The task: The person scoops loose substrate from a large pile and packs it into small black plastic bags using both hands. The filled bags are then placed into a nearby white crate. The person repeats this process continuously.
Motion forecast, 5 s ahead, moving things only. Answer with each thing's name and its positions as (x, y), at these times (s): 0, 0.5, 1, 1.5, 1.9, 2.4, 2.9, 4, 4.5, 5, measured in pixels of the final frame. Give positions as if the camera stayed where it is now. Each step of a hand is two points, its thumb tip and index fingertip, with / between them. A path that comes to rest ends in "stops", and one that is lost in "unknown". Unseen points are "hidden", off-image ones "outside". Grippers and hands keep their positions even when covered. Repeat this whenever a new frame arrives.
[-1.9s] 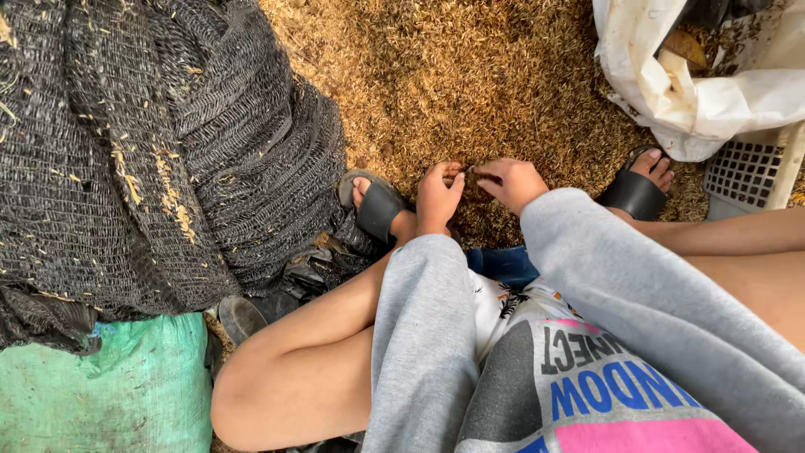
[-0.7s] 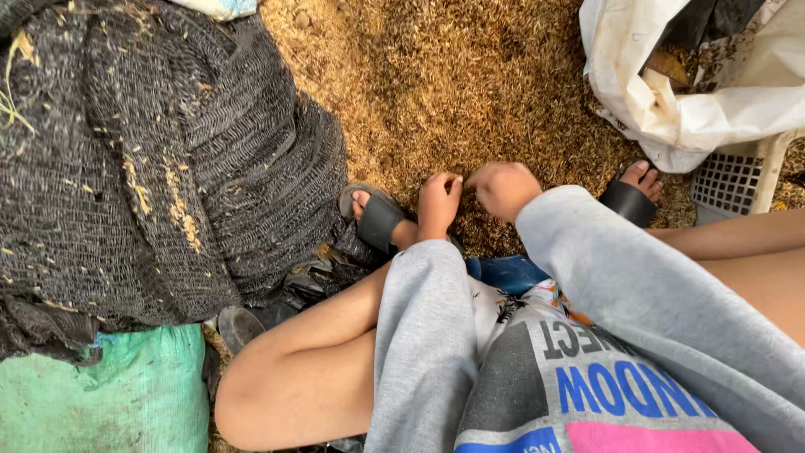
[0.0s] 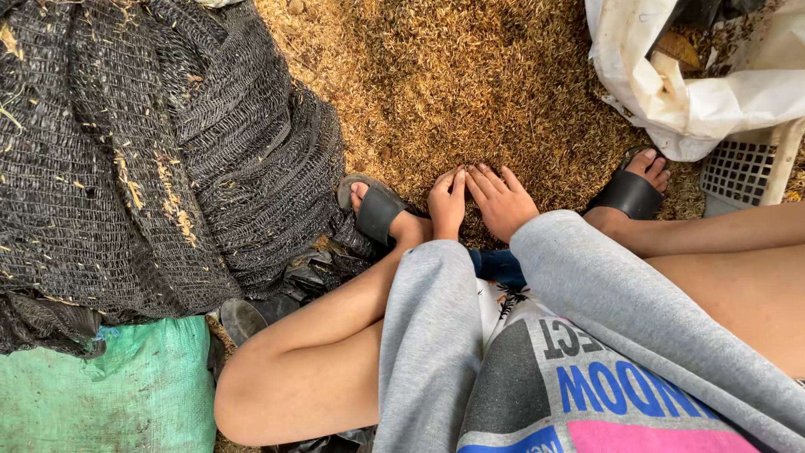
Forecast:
left hand: (460, 173)/(460, 167) (463, 171)/(461, 169) (471, 170)/(462, 159) (465, 179)/(458, 171) (467, 190)/(453, 187) (470, 171)/(466, 160) (463, 186)/(437, 177) (464, 177)/(451, 181) (460, 184)/(455, 189) (460, 180)/(452, 189)
right hand: (483, 206)/(467, 175) (481, 210)/(469, 180) (542, 167)/(559, 142) (526, 208)/(523, 188) (490, 181)/(487, 168) (491, 182)/(496, 174) (543, 173)/(572, 150) (496, 198)/(494, 171) (491, 231)/(475, 182) (485, 208)/(478, 177)

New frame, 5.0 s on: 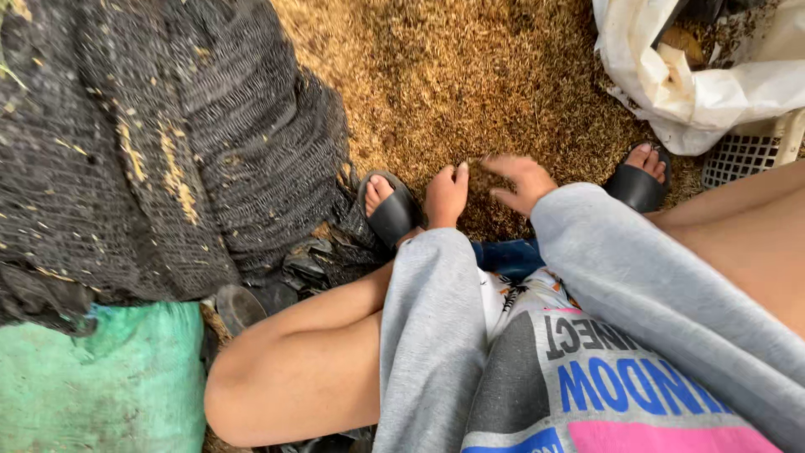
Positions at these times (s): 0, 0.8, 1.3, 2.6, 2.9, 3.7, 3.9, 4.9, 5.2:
small black plastic bag: (474, 180) (472, 174) (480, 176) (490, 170) (476, 174) (482, 174) (479, 168) (465, 182) (466, 174)
left hand: (466, 166)/(457, 175) (456, 154)/(453, 163) (473, 175)/(460, 192) (490, 174)/(488, 165) (465, 169)/(459, 160) (474, 174)/(466, 161) (468, 169)/(462, 157) (454, 176)/(449, 177) (452, 167)/(447, 173)
right hand: (491, 194)/(485, 162) (481, 186)/(480, 179) (493, 168)/(498, 159) (520, 199)/(515, 180) (501, 171)/(502, 151) (498, 163)/(488, 151) (507, 160)/(501, 145) (466, 211)/(462, 163) (477, 195)/(476, 142)

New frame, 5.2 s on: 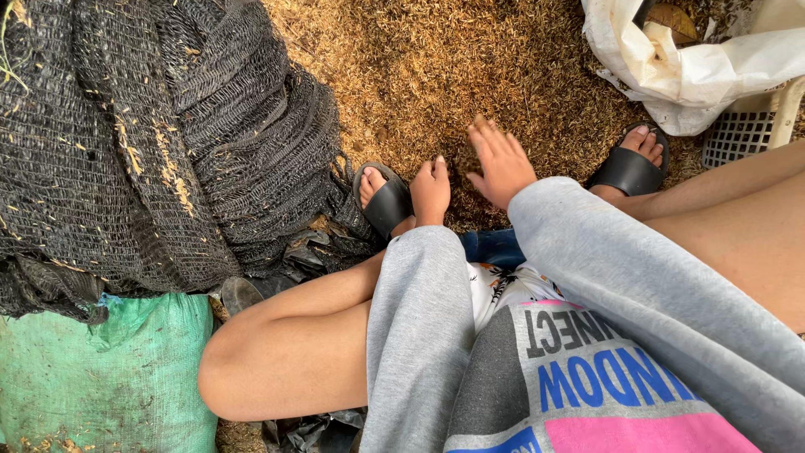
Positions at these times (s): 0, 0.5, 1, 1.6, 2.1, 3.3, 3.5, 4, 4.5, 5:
small black plastic bag: (459, 167) (470, 169) (469, 166) (470, 170) (467, 172) (463, 170) (463, 168) (465, 172) (470, 168) (480, 163)
left hand: (444, 161)/(441, 167) (458, 154)/(453, 158) (458, 158)/(453, 161) (464, 186)/(467, 196) (470, 188)/(469, 196) (438, 164)/(437, 175) (441, 158)/(436, 174) (457, 163)/(453, 170) (457, 151)/(450, 162) (476, 144)/(472, 143)
right hand: (468, 186)/(463, 135) (484, 195)/(465, 161) (494, 199)/(463, 168) (480, 183)/(478, 165) (483, 183)/(473, 177) (491, 148)/(487, 135) (482, 164)/(481, 153) (465, 221)/(466, 164) (483, 170)/(478, 146) (504, 142)/(508, 138)

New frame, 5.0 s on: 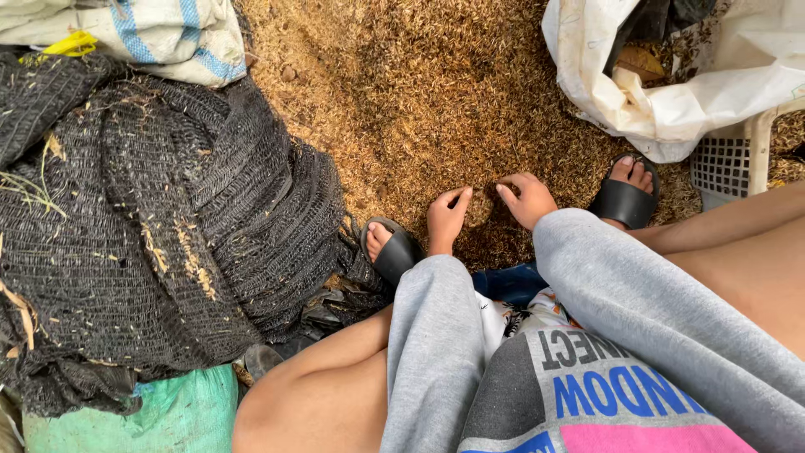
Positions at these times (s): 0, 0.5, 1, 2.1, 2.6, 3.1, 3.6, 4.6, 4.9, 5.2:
small black plastic bag: (475, 208) (476, 207) (468, 211) (461, 218) (472, 200) (508, 183) outside outside outside outside
left hand: (469, 191)/(466, 189) (470, 192)/(471, 187) (474, 231)/(479, 245) (461, 219)/(462, 227) (461, 190)/(458, 187) (471, 173)/(465, 161) (428, 186)/(440, 173) (472, 165)/(470, 159) (462, 166)/(459, 162) (477, 188)/(476, 178)
right hand: (495, 188)/(499, 182) (473, 203)/(485, 181) (483, 221)/(484, 202) (465, 218)/(459, 212) (490, 190)/(489, 166) (509, 172)/(514, 148) outside outside outside outside

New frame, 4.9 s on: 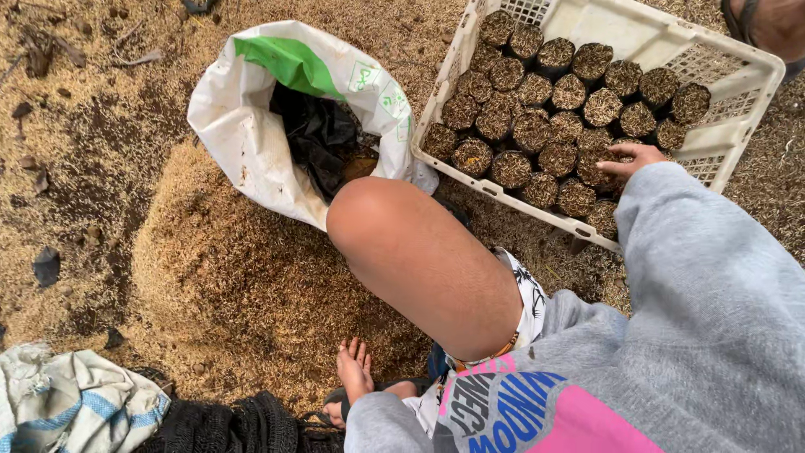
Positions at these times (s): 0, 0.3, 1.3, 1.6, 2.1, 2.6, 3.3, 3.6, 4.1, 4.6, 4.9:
small black plastic bag: hidden hidden hidden hidden hidden (324, 161) (332, 342) (330, 360) (350, 359) (363, 348) (360, 352)
left hand: (338, 344)/(344, 335) (365, 341)/(366, 330) (383, 339)/(385, 330) (394, 339)/(398, 329) (399, 347)/(400, 342) (376, 330)/(371, 325) (339, 343)/(337, 336) (335, 359)/(337, 352) (353, 354)/(354, 344) stops

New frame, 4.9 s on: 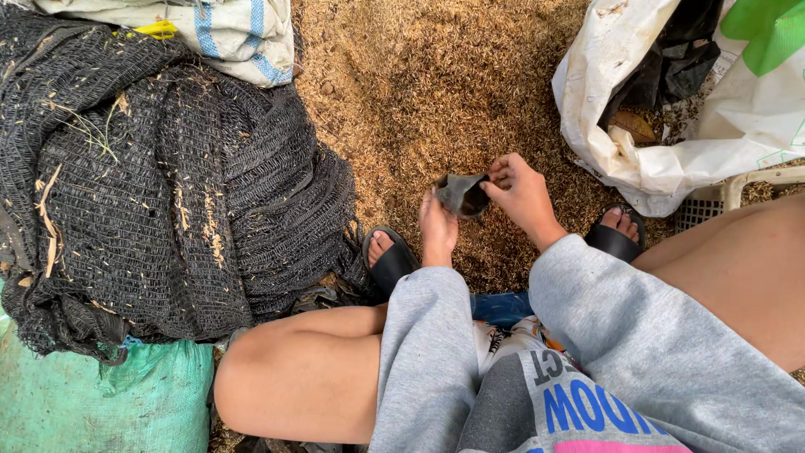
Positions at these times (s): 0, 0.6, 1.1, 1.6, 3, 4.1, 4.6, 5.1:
small black plastic bag: (463, 195) (463, 208) (454, 195) (439, 199) (427, 202) (485, 193) (479, 201) (477, 208)
left hand: (434, 189)/(437, 180) (450, 207)/(460, 197) (442, 204)/(444, 188) (428, 208)/(427, 189) (418, 212)/(414, 195) (479, 202)/(481, 181) (471, 214)/(467, 193) (468, 217)/(463, 199)
right hand: (483, 186)/(495, 169) (523, 219)/(531, 218) (507, 244)/(503, 250) (511, 278)/(517, 282) (474, 245)/(471, 236) (498, 193)/(490, 186) (516, 189)/(514, 173) (515, 235)/(502, 221)

